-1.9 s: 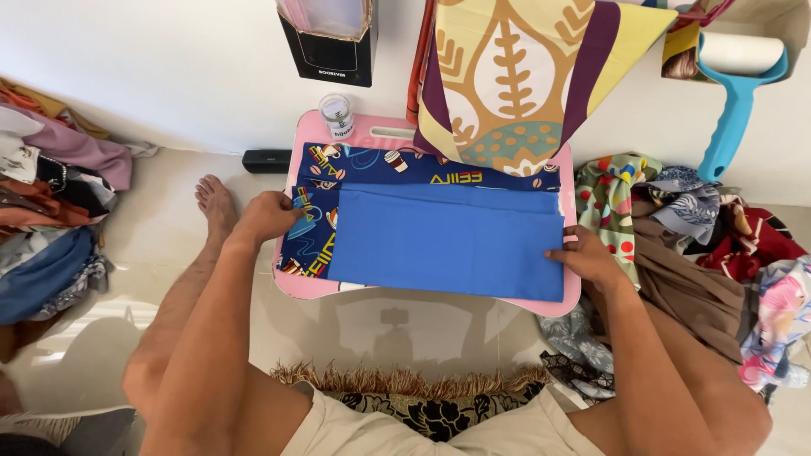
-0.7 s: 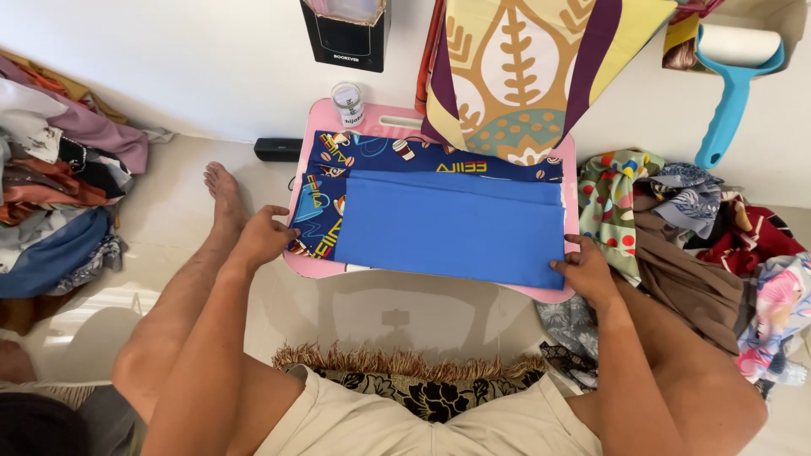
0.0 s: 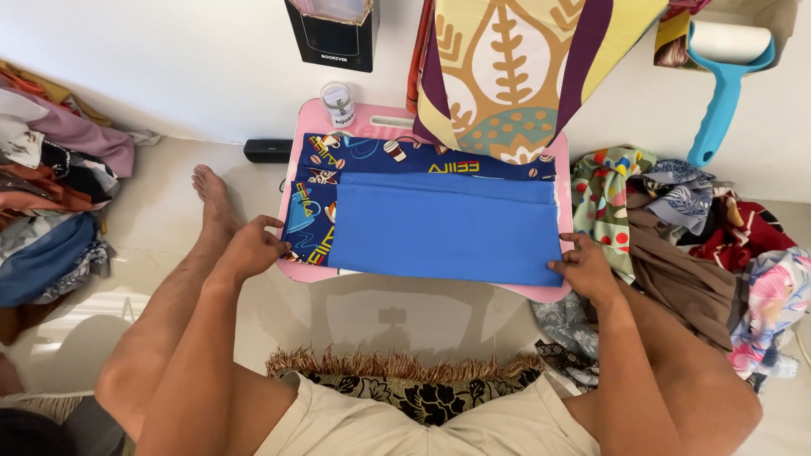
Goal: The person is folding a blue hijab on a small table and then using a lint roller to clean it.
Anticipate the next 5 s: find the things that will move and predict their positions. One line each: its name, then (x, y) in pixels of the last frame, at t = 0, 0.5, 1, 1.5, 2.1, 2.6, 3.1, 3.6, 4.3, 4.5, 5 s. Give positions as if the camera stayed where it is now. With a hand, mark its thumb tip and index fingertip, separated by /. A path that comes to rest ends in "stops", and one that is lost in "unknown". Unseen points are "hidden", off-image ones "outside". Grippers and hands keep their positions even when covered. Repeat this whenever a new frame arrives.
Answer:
blue hijab with coffee print: (423, 209) (425, 213) (426, 212) (427, 215) (422, 212) (423, 214) (425, 217) (426, 213) (434, 224) (429, 236) (427, 234)
left hand: (285, 250)/(279, 231) (287, 257)/(280, 238) (288, 250)/(280, 233) (345, 217)/(329, 194) (389, 231)/(376, 196) (354, 205)/(338, 178) (365, 188)/(357, 157) (409, 169)/(407, 143) (288, 187)/(300, 178) (285, 235)/(297, 229) (291, 254)/(294, 247)
right hand: (551, 265)/(562, 241) (551, 272)/(560, 250) (551, 266)/(564, 248) (550, 221)/(563, 211) (433, 243)/(437, 211) (529, 216)/(540, 198) (543, 181)/(538, 171) (571, 161)/(561, 154) (605, 207)/(596, 198) (581, 254)/(572, 249) (563, 279)/(557, 277)

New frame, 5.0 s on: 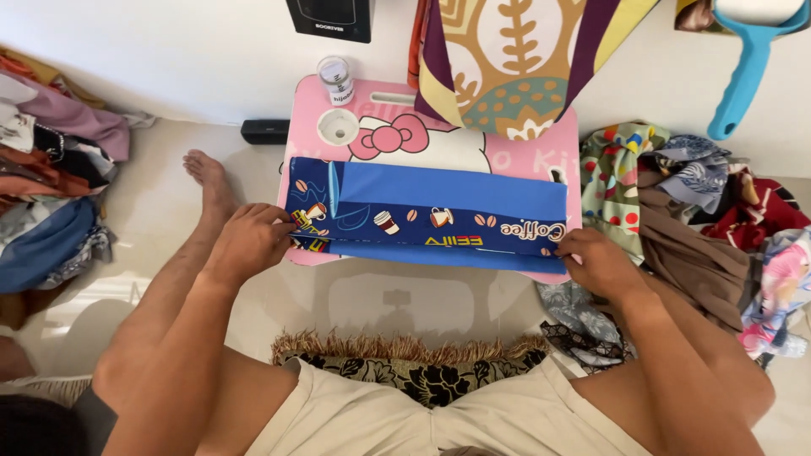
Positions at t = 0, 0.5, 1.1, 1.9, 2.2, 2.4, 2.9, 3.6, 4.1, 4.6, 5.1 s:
blue hijab with coffee print: (427, 215) (425, 213) (422, 211) (426, 203) (422, 211) (422, 208) (424, 211) (419, 211) (422, 216) (423, 196) (423, 197)
left hand: (287, 236)/(290, 229) (291, 241)/(291, 234) (274, 199)/(278, 192) (265, 150)/(269, 137) (269, 220)/(276, 210) (275, 235)/(282, 226) (284, 221)/(284, 216) (275, 241)/(282, 235) (347, 202)/(338, 173) (345, 178)/(328, 148) (362, 227)/(355, 181)
right hand: (567, 261)/(561, 259) (555, 263)/(550, 261) (577, 223)/(574, 214) (618, 179)/(622, 170) (576, 238)/(575, 225) (557, 254)/(553, 240) (560, 247)/(561, 238) (557, 270)/(556, 262) (500, 214)/(518, 186) (503, 194)/(529, 167) (497, 238)/(517, 191)

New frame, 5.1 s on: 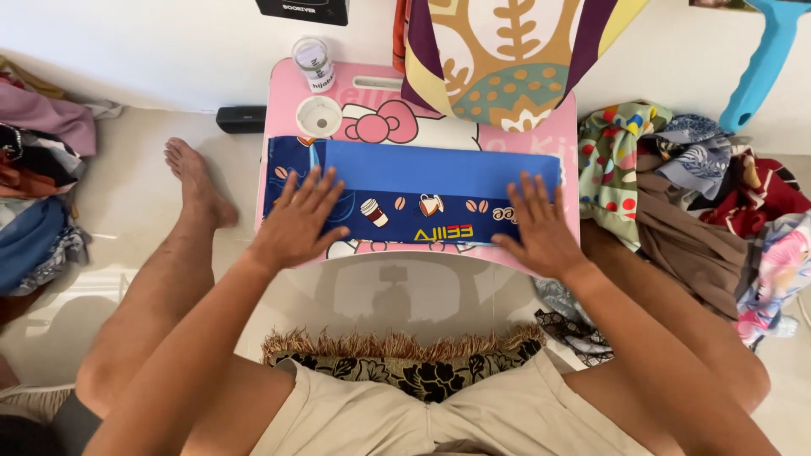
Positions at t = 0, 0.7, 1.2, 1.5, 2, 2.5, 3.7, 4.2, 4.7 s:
left hand: (349, 229)/(339, 180) (333, 244)/(323, 202) (292, 237)/(301, 222) (294, 237)/(301, 220) (317, 237)/(297, 217) (281, 219)/(284, 210) (266, 229)/(275, 222) (279, 223)/(276, 214) (382, 196)/(366, 161)
right hand: (493, 235)/(513, 184) (507, 248)/(507, 213) (546, 257)/(539, 240) (555, 246)/(547, 238) (563, 216)/(554, 204) (575, 196)/(573, 188) (556, 236)/(549, 233) (558, 245)/(554, 232) (418, 202)/(435, 168)

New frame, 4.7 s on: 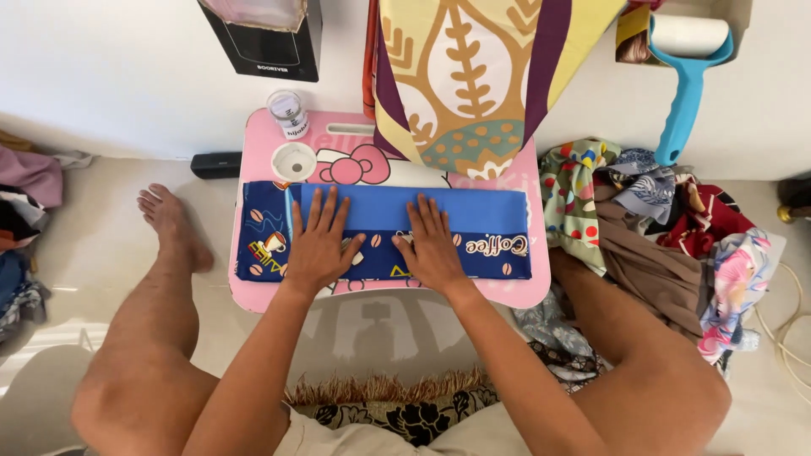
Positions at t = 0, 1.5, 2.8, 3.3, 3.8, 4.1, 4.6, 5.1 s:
lint roller with blue handle: (689, 76) (700, 68) (508, 211) (447, 245) (551, 248) (477, 213) (557, 226) (527, 249)
left hand: (362, 233)/(345, 200) (351, 215)/(334, 166) (364, 265)/(365, 230) stops
right hand: (397, 238)/(413, 205) (676, 119)/(735, 90) (532, 219)/(529, 204) (475, 254)/(468, 241) (573, 252)/(570, 238) (506, 225)/(501, 208) (585, 235)/(583, 221) (557, 254)/(553, 239)

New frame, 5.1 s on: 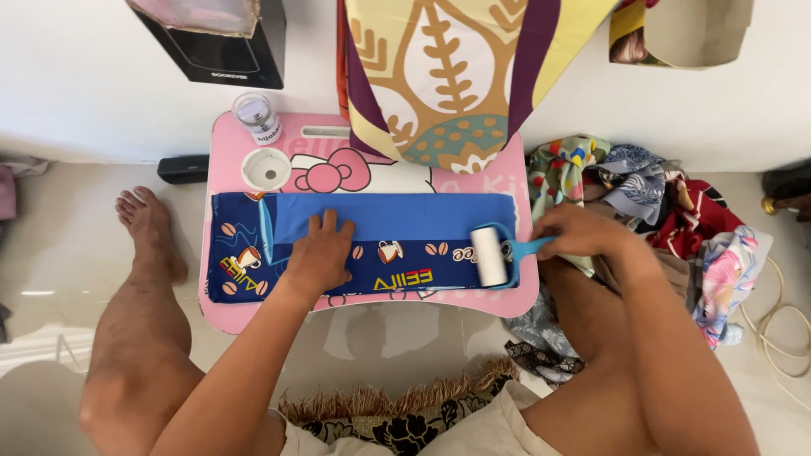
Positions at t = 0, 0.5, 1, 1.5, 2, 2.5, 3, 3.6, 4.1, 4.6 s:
blue hijab with coffee print: (362, 243) (369, 237) (374, 223) (367, 224) (366, 231) (367, 225) (376, 226) stops
lint roller with blue handle: (509, 252) (438, 211) (289, 198) (346, 227) (263, 238) (411, 211) (418, 213) (410, 216) (356, 245) (295, 215)
left hand: (342, 275)/(344, 231) (393, 308)/(409, 283) (411, 306)/(424, 278) (408, 331)/(422, 295) (386, 341)/(387, 334) (238, 265)/(227, 278) (233, 260)/(230, 278) (233, 259)/(228, 263) stops
right hand: (539, 259)/(535, 243) (468, 221)/(463, 206) (316, 206)/(315, 192) (375, 235)/(373, 220) (300, 243)/(297, 228) (439, 231)/(436, 212) (442, 236)/(443, 223) (434, 237)/(435, 224) (379, 257)/(380, 241) (321, 229)/(324, 214)

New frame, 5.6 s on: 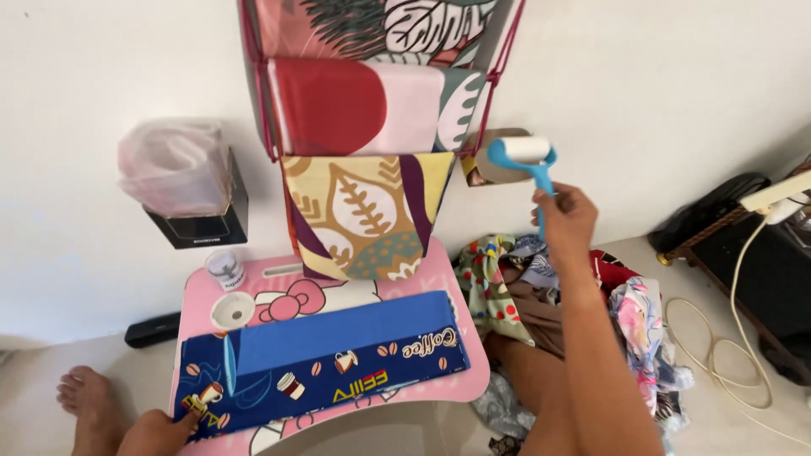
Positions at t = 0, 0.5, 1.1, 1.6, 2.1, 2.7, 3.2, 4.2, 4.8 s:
blue hijab with coffee print: (323, 365) (330, 327) (330, 321) (332, 321) (331, 317) (329, 322) (334, 317) stops
left hand: (192, 413)/(176, 438) (180, 373)/(156, 371) (200, 346)/(196, 359) (195, 343)/(194, 351) (194, 370)/(187, 373) (194, 368)/(187, 370) (200, 371)/(192, 370) (203, 352)/(186, 343) (198, 354)/(186, 332)
right hand: (541, 194)/(547, 185) (540, 189)/(556, 172) (320, 387)/(313, 346) (335, 355)/(321, 323) (455, 328)/(444, 317) (454, 283)/(443, 277) (465, 329)/(456, 324) (410, 314)/(421, 285) (409, 316)/(423, 285)

